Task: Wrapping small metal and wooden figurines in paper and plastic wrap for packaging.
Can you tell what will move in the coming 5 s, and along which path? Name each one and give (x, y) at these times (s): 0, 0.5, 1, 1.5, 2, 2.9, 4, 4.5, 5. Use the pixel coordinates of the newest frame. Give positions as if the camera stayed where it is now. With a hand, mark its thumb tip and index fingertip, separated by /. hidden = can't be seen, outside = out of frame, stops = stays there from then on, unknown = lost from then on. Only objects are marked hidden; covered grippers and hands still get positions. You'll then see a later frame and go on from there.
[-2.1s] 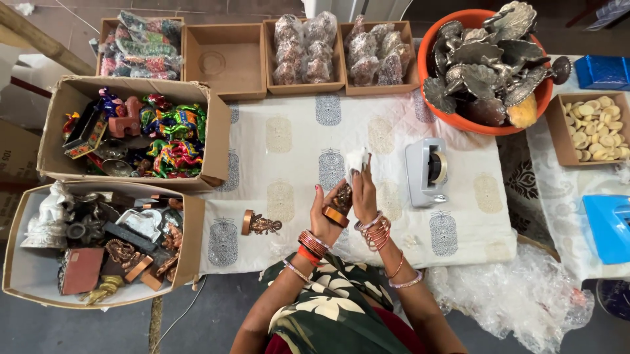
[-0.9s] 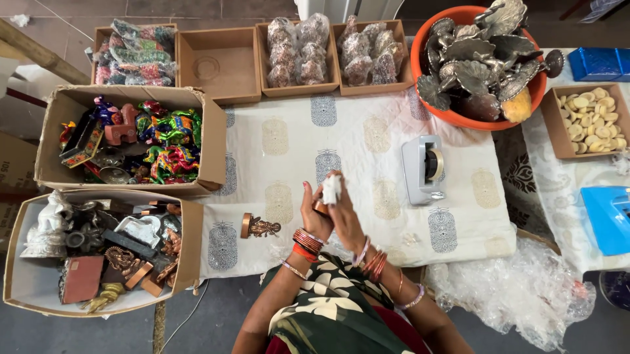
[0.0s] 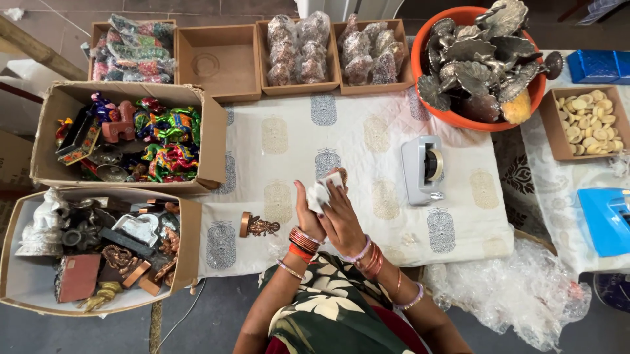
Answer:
small white wiping cloth: (323, 192) (322, 193) (347, 169) (347, 171) (349, 172) (342, 181) (351, 167) (345, 175) (344, 177)
left hand: (293, 183)/(334, 174) (297, 185)/(336, 174) (306, 186)/(343, 182) (308, 188)/(342, 183) (307, 188)/(341, 183) (306, 183)/(342, 181) (313, 187)/(346, 185) (309, 188)/(342, 183) (311, 188)/(341, 186)
right hand: (323, 214)/(317, 196) (321, 212)/(316, 194) (347, 182)/(344, 163) (348, 182)/(343, 166) (348, 184)/(346, 166) (341, 196)/(335, 181) (349, 180)/(343, 165) (345, 187)/(340, 172) (344, 188)/(339, 172)

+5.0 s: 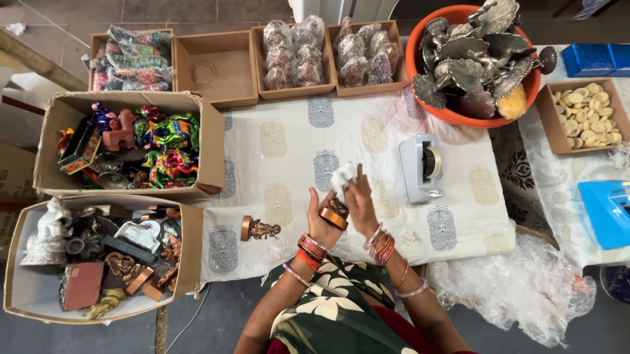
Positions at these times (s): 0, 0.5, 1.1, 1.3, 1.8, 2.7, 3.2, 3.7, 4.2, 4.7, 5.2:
small white wiping cloth: (342, 179) (341, 183) (347, 173) (329, 188) (329, 181) (343, 174) (341, 175) (342, 177) (347, 184) (371, 188) (345, 206)
left hand: (309, 191)/(339, 189) (308, 190)/(342, 185) (311, 193)/(343, 189) (305, 192)/(336, 189) (302, 191)/(337, 187) (304, 190)/(337, 183) (308, 193)/(338, 191) (309, 193)/(337, 191) (319, 194)/(338, 185) (334, 209)/(347, 185) (329, 195)/(346, 185)
right hand: (342, 190)/(336, 174) (343, 198)/(338, 180) (350, 180)/(341, 168) (337, 197)/(330, 181) (337, 193)/(329, 181) (346, 185)/(342, 171) (349, 182)/(342, 166) (340, 185)/(339, 168) (341, 194)/(339, 172) (378, 184)/(374, 179) (348, 226)/(345, 202)

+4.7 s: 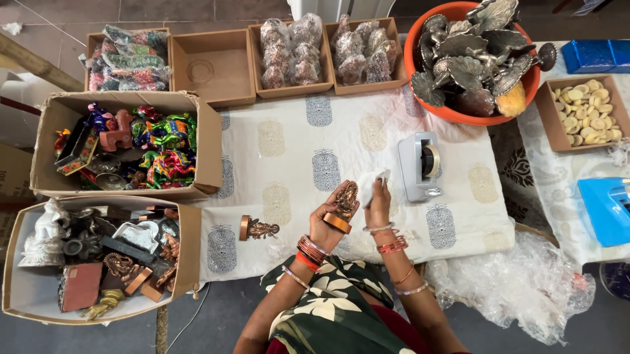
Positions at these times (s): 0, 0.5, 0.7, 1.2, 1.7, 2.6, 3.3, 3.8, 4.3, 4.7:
copper deity figurine with round base: (342, 207) (338, 210) (342, 213) (331, 209) (327, 206) (324, 201) (328, 206) (325, 198) (331, 206) (323, 197)
small white wiping cloth: (370, 185) (344, 203) (353, 181) (334, 190) (332, 193) (329, 201) (334, 195) (342, 211) (336, 190) (339, 210)
left hand: (333, 206)/(346, 182) (328, 192)/(346, 182) (330, 195)/(349, 189) (313, 189)/(336, 184) (306, 185)/(334, 179) (303, 185)/(331, 176) (308, 185)/(336, 177) (311, 189)/(327, 176) (326, 195)/(338, 186) (294, 187)/(324, 173)
right hand: (377, 181)/(373, 175) (348, 223)/(344, 199) (352, 198)/(348, 179) (337, 209)/(325, 194) (338, 210)/(328, 191) (336, 217)/(327, 199) (339, 213)/(331, 195) (347, 223)/(338, 211) (341, 204)/(339, 184) (344, 223)/(337, 213)

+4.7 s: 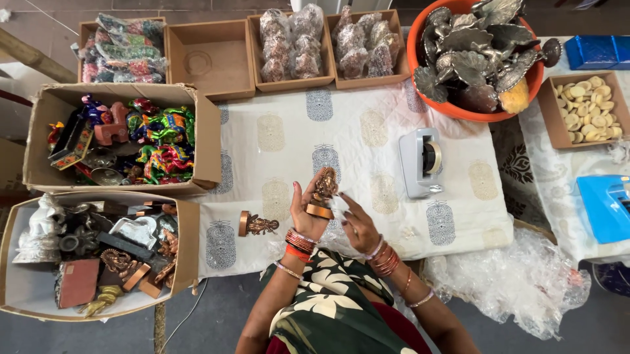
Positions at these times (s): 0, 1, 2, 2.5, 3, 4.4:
copper deity figurine with round base: (322, 194) (338, 207) (332, 206) (330, 206) (340, 203) (316, 193)
small white wiping cloth: (338, 206) (348, 174) (337, 178) (335, 177) (350, 177) (317, 199)
left hand: (292, 183)/(323, 169) (317, 187)/(342, 183) (305, 188)/(335, 184) (302, 187)/(334, 183) (334, 206)/(343, 177) (295, 183)/(319, 176)
right hand: (343, 219)/(336, 209) (352, 186)/(347, 173) (341, 192)/(336, 175) (341, 191)/(336, 175) (363, 173)/(356, 175) (322, 210)/(313, 196)

